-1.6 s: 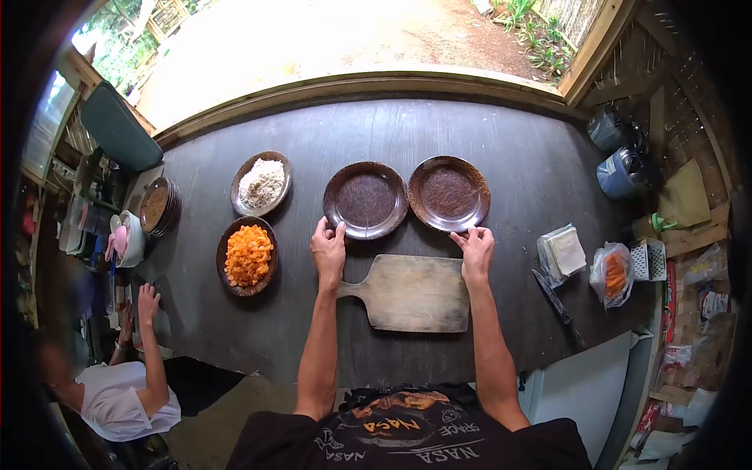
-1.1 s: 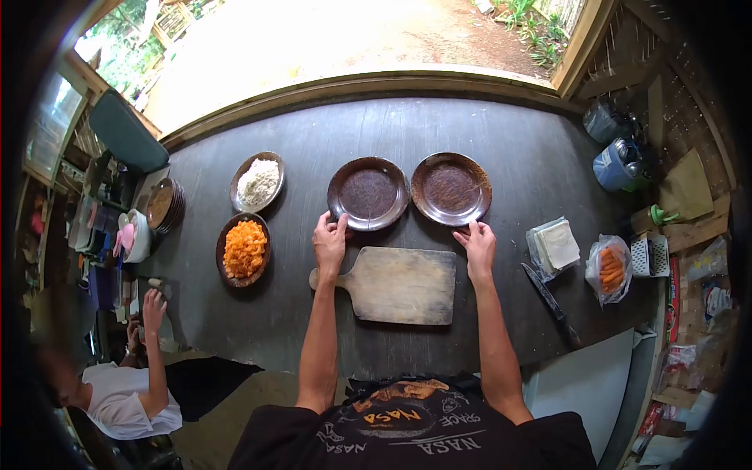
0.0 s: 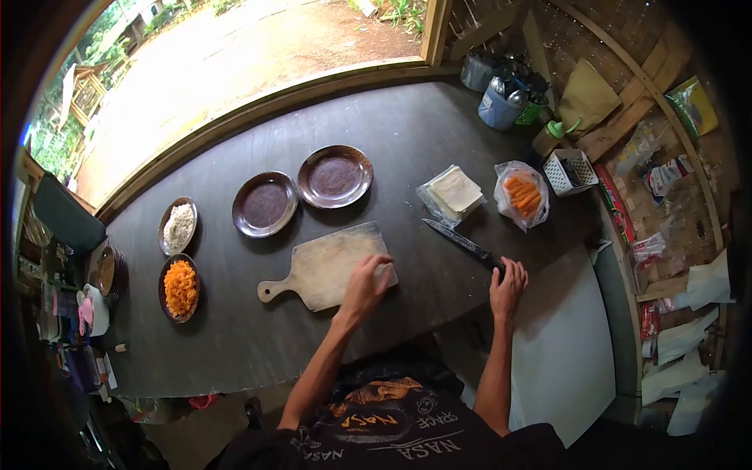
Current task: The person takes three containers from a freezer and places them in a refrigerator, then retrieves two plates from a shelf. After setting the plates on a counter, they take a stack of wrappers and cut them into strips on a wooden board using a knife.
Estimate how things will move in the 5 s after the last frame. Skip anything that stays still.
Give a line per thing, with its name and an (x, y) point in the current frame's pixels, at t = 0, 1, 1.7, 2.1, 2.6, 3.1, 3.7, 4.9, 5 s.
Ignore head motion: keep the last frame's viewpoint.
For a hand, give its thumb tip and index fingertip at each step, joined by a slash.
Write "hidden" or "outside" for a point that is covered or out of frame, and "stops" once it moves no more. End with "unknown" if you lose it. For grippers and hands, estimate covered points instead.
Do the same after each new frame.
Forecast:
dark knife with dark handle: (465, 244) (473, 247) (456, 260) (403, 250) (354, 259) (349, 257) (348, 256) (460, 188) (461, 196)
small stack of white wrappers: hidden (458, 186) (345, 264) (341, 267) stops
left hand: (391, 267)/(390, 258) (438, 179)/(436, 175) (322, 248)/(320, 245) (328, 266)/(325, 253) (332, 265)/(325, 248) (333, 264)/(324, 247) (335, 263)/(325, 247) (327, 272)/(321, 256) (327, 272)/(321, 257)
right hand: (500, 266)/(508, 255) (495, 271)/(499, 258) (476, 275)/(479, 270) (421, 270)/(424, 260) (384, 280)/(374, 261) (378, 286)/(365, 262) (380, 285)/(367, 259) (464, 215)/(466, 197) (464, 213)/(467, 195)

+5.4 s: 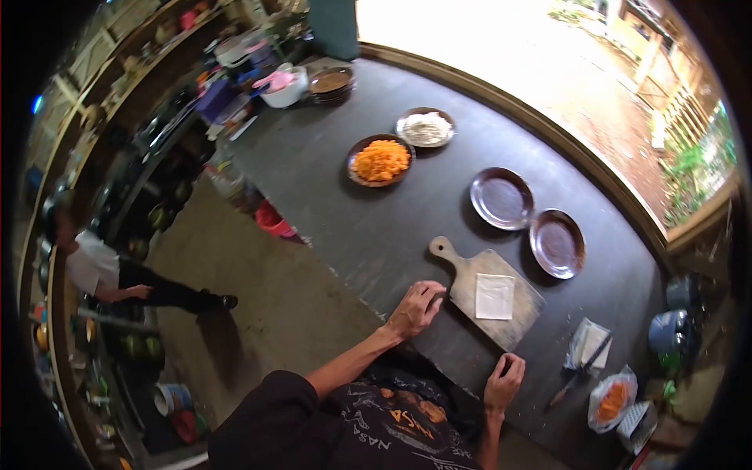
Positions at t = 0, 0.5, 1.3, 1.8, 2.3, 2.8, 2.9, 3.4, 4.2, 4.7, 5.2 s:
dark knife with dark handle: (582, 370) (582, 370) (582, 370) (582, 370) (582, 370) (582, 370) (582, 370) (582, 370) (582, 370) (582, 370) (605, 379)
knife with light wooden handle: hidden hidden hidden (242, 129) (250, 127) (263, 165) (276, 189) (389, 317) (522, 303) (517, 311) (517, 311)
left hand: (439, 300)/(443, 288) (319, 320)/(320, 314) (201, 199)/(204, 198) (224, 130)/(227, 129) (231, 135)/(235, 130) (243, 168)/(250, 166) (253, 194)/(260, 193) (356, 316)/(367, 315) (489, 318)/(503, 291) (557, 370)/(561, 359) (578, 409)/(577, 402)
right hand: (504, 355)/(506, 356) (405, 335)/(407, 333) (221, 178)/(224, 178) (239, 128)/(248, 130) (241, 125)/(247, 133) (248, 170)/(258, 176) (258, 198)/(269, 203) (355, 322)/(366, 325) (511, 324)/(525, 320) (577, 378)/(587, 380) (569, 411)/(580, 411)

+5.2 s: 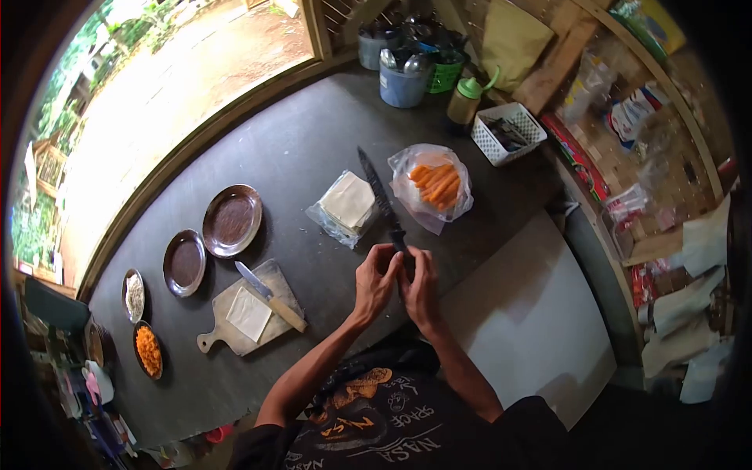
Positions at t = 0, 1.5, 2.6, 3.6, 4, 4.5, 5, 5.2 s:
knife with light wooden handle: (270, 296) (270, 296) (260, 292) (269, 307) (276, 311) (281, 314) (290, 321) (296, 327)
left hand: (401, 250)/(396, 245) (498, 185)/(495, 189) (252, 320)/(237, 304) (254, 317)/(234, 297) (257, 315)/(236, 297) (255, 316)/(240, 294) (258, 316)/(242, 294) (262, 317)/(242, 294)
right hand: (401, 261)/(409, 245) (487, 193)/(508, 189) (272, 315)/(267, 295) (277, 326)/(273, 310) (287, 334)/(283, 315) (293, 336)/(289, 318) (304, 345)/(298, 326) (309, 351)/(303, 333)

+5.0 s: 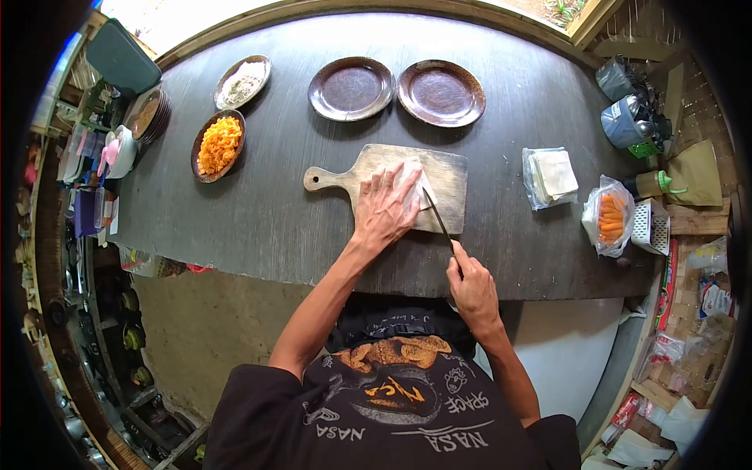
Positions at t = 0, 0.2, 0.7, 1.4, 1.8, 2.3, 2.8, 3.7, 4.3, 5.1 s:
knife with light wooden handle: (442, 226) (447, 237) (458, 240) (424, 200) (421, 199) (423, 203) (427, 211) (433, 232) (444, 255) (410, 200)
left hand: (415, 198)/(417, 165) (418, 202)/(417, 164) (412, 193)/(402, 160) (402, 187)/(399, 161) (402, 189)/(398, 160) (403, 188)/(400, 161) (406, 189)/(408, 163) (408, 192)/(407, 165) (406, 192)/(406, 165) (393, 188)/(390, 166)
right hand: (451, 260)/(455, 238) (456, 270)/(459, 248) (470, 275)/(471, 254) (431, 228)/(435, 209) (431, 226)/(434, 208) (432, 235)/(437, 216) (434, 239)/(439, 219) (442, 266)/(445, 245) (453, 287)/(455, 266) (420, 226)/(424, 214)

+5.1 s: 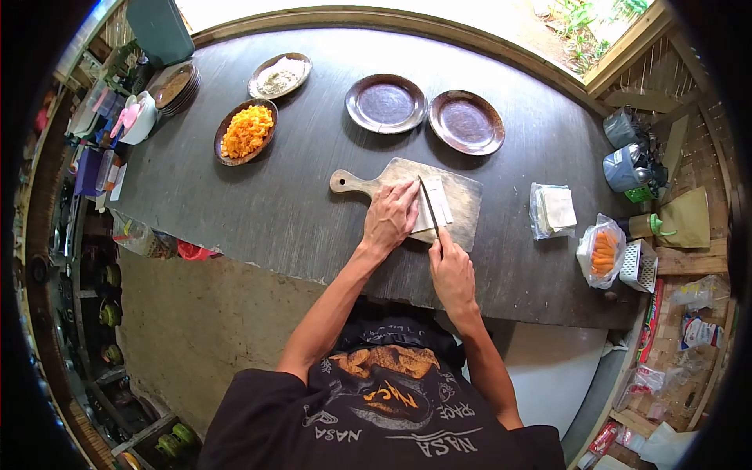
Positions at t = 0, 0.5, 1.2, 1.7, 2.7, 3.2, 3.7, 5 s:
knife with light wooden handle: (431, 214) (433, 220) (433, 223) (432, 224) (433, 234) (436, 241) (437, 245) (453, 248)
right hand: (437, 239)/(441, 229) (436, 247)/(441, 232) (436, 247)/(441, 237) (434, 254)/(440, 243) (436, 266)/(442, 250) (438, 273)/(445, 255) (441, 278)/(447, 260) (459, 281)/(461, 262)

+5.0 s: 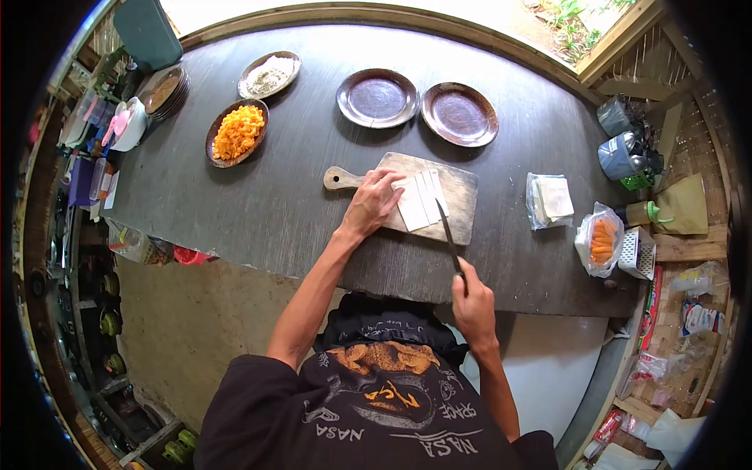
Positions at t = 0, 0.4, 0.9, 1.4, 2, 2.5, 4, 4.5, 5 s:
knife with light wooden handle: (451, 241) (422, 216) (421, 215) (422, 220) (424, 222) (425, 231) (437, 264) (438, 244) (416, 218)
left hand: (403, 190)/(404, 173) (401, 197)/(404, 183) (403, 197)/(405, 183) (403, 198)/(405, 183) (408, 215)/(411, 180) (408, 214)/(410, 183) (411, 218)/(409, 183) (402, 202)/(399, 183) (400, 204)/(398, 188)
right hand: (458, 274)/(459, 255) (427, 244)/(431, 221) (426, 245)/(431, 219) (425, 254)/(432, 228) (427, 254)/(434, 231) (428, 264)/(435, 239) (443, 297)/(448, 270) (447, 277)/(450, 253) (421, 245)/(425, 222)

